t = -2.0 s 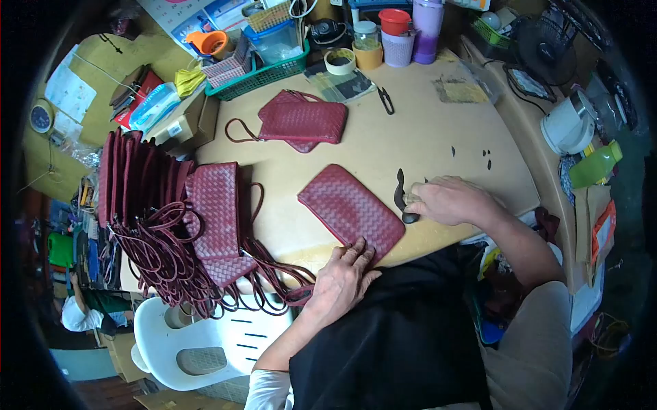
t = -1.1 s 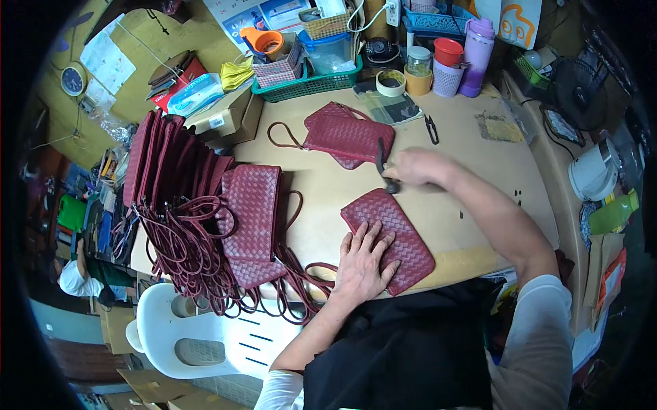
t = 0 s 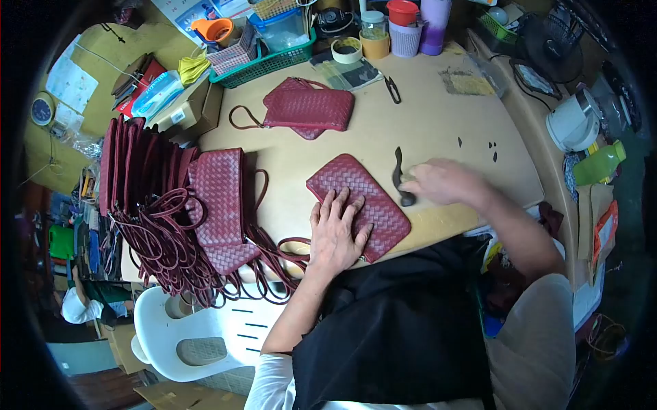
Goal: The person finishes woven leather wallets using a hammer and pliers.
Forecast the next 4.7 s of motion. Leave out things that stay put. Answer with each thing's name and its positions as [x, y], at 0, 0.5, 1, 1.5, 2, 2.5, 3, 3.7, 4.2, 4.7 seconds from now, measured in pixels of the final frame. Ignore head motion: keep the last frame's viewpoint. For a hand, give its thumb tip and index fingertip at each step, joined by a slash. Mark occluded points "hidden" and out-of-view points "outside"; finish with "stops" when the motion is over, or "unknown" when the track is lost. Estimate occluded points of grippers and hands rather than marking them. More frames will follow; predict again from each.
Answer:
hammer with wooden handle: [410, 178] [427, 219] [419, 139] stops
burgundy woven leather wallet: [356, 205] [363, 209] [322, 233] [368, 251] [351, 264] [369, 245] [175, 225] [197, 212] [203, 202] [205, 222]
right hand: [404, 189]/[417, 181] [420, 232]/[434, 223] [394, 158]/[393, 135] [410, 210]/[405, 199] [423, 192]/[425, 205] [442, 166]/[438, 179] [420, 169]/[418, 168] [244, 209]/[245, 195] [247, 201]/[247, 194] [257, 218]/[252, 202]

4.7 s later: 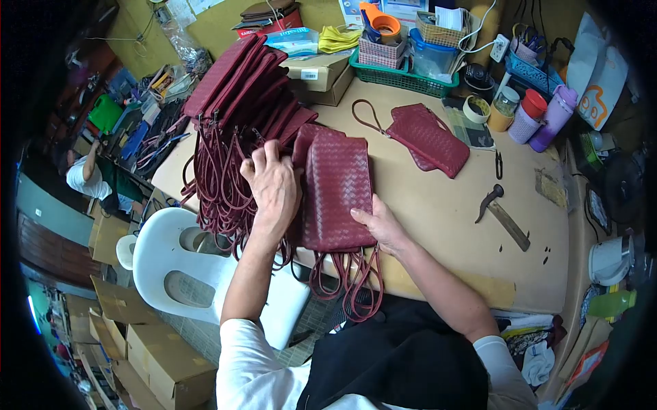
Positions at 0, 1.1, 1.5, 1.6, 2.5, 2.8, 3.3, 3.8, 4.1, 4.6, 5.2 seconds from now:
hammer with wooden handle: [502, 215] [502, 215] [502, 215] [502, 215] [502, 215] [502, 215] [502, 215] [502, 215] [502, 215] [504, 211] [507, 246]
burgundy woven leather wallet: [341, 192] [325, 174] [325, 174] [325, 174] [348, 161] [329, 157] [308, 166] stops
burgundy woven leather wallet: [430, 141] [442, 114] [456, 272] [450, 279] [440, 272] [440, 275] [448, 267] [448, 279] [441, 279] [436, 263] [436, 262]
small stack of burgundy wallets: [328, 186] [329, 172] [371, 192] [371, 192] [366, 187] [352, 185] [340, 182] stops
left hand: [298, 171]/[285, 162] [376, 232]/[358, 214] [368, 262]/[367, 203] [393, 280]/[400, 225] [359, 231]/[352, 198] [334, 197]/[337, 167] [359, 207]/[360, 176] [409, 248]/[404, 260] [398, 238]/[401, 247] [457, 298]/[472, 274] [459, 294]/[474, 274]
right hand: [350, 210]/[350, 194] [469, 132]/[468, 129] [494, 253]/[488, 246] [483, 271]/[478, 267] [479, 261]/[490, 256] [482, 266]/[494, 259] [498, 262]/[500, 258] [495, 269]/[496, 265] [488, 274]/[489, 272] [499, 218]/[509, 211] [505, 253]/[512, 248]

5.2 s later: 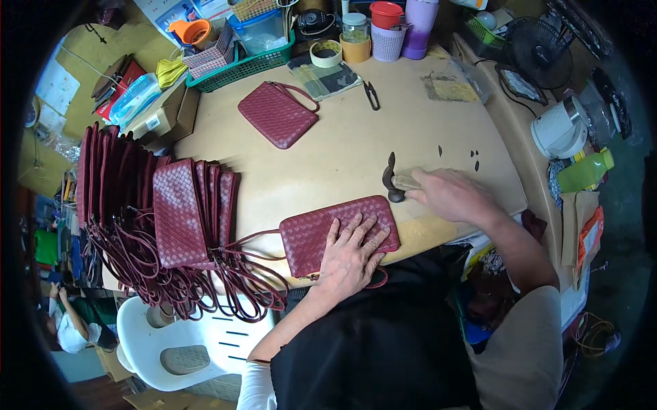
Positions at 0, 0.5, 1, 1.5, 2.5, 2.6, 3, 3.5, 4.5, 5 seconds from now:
hammer with wooden handle: [408, 180] [439, 168] [438, 171] [390, 167] [402, 156] [402, 156] [402, 156] [397, 153] [364, 155] [384, 154]
burgundy woven leather wallet: [339, 235] [335, 225] [362, 233] [364, 239] [368, 253] [367, 255] [363, 262] [346, 239] [347, 236] [345, 226]
left hand: [382, 255]/[387, 227] [337, 257]/[346, 238] [328, 259]/[339, 253] unknown
right hand: [409, 190]/[419, 179] [436, 175]/[445, 172] [436, 176]/[442, 162] [390, 168]/[397, 156] [374, 215]/[374, 201] [375, 212]/[378, 201] [375, 221]/[382, 216] [397, 156]/[407, 141] [368, 170]/[377, 156] [381, 172]/[389, 158]

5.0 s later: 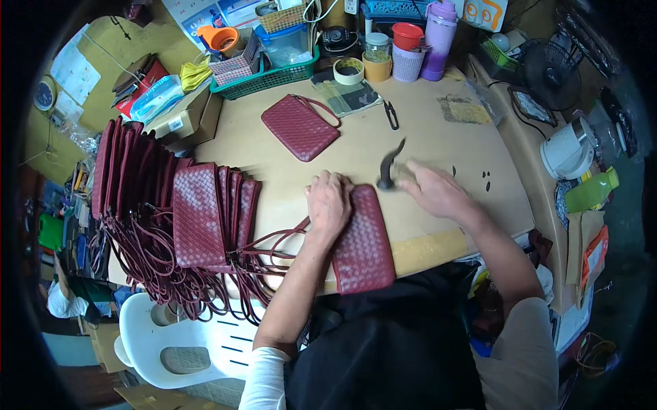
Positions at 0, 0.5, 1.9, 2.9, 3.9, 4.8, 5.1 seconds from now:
hammer with wooden handle: [403, 172] [406, 198] [447, 184] [448, 186] [382, 161] [409, 232] [426, 251]
burgundy woven leather wallet: [361, 239] [361, 226] [244, 172] [339, 212] [350, 229] stops
left hand: [352, 189]/[345, 185] [344, 176]/[335, 174] [168, 210]/[168, 188] [368, 272]/[362, 240] [366, 289]/[367, 269] [367, 286]/[366, 269] [363, 283]/[358, 262]
right hand: [399, 189]/[407, 176] [404, 208]/[410, 195] [445, 190]/[453, 183] [444, 193]/[454, 188] [383, 175]/[396, 164] [407, 235]/[418, 223] [423, 262]/[432, 254]

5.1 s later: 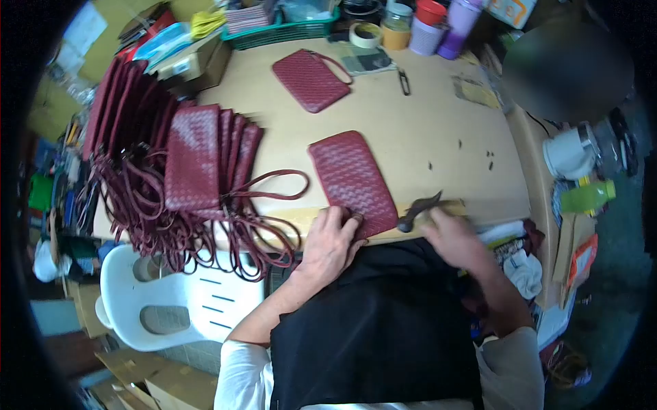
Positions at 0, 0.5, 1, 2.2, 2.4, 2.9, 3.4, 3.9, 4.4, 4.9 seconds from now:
hammer with wooden handle: [428, 215] [435, 194] [436, 194] [460, 186] [441, 185] [444, 186] [362, 103] [363, 115] [422, 164] [446, 201]
burgundy woven leather wallet: [353, 184] [199, 156] [179, 169] stops
burgundy woven leather wallet: [311, 81] [311, 81] [311, 81] [367, 178] [365, 183] [365, 183] stops
left hand: [361, 241]/[358, 217] [206, 194]/[211, 188] [171, 206]/[120, 225] [389, 209]/[393, 172] [387, 227]/[387, 186] [388, 229]/[389, 190] [358, 204]/[341, 162] stops
right hand: [423, 226]/[432, 220] [432, 196]/[432, 204] [432, 195]/[435, 206] [459, 186]/[449, 197] [438, 190]/[439, 184] [440, 196]/[450, 191] [359, 114]/[373, 108] [360, 123]/[372, 117] [423, 161]/[431, 160] [442, 204]/[450, 200]

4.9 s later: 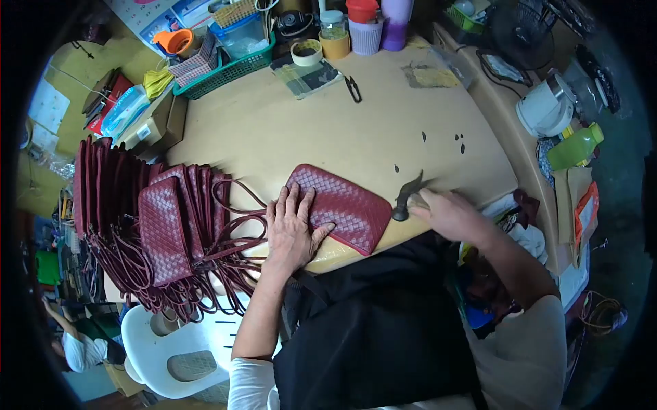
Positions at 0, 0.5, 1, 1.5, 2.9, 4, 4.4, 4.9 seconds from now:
hammer with wooden handle: [419, 201] [377, 165] [336, 138] [417, 143] [379, 126] stops
burgundy woven leather wallet: [337, 208] [366, 212] [361, 207] [344, 198] [152, 214] [171, 207] [178, 210] [215, 160]
small stack of burgundy wallets: [196, 215] [196, 215] [196, 215] [196, 215] [196, 215] [196, 215] [170, 215] [201, 161]
left hand: [331, 225]/[309, 189] [348, 243]/[341, 212] [340, 233]/[332, 215] [322, 232]/[314, 218] [158, 262]/[133, 249] [252, 251]/[240, 251] [209, 277]/[179, 269] [198, 256]/[182, 250]
right hand: [414, 206]/[424, 198] [377, 171]/[387, 164] [335, 146]/[348, 140] [412, 150]/[418, 144] [381, 123]/[387, 117] [270, 188]/[264, 193] [179, 210]/[187, 204] [218, 166]/[220, 155]

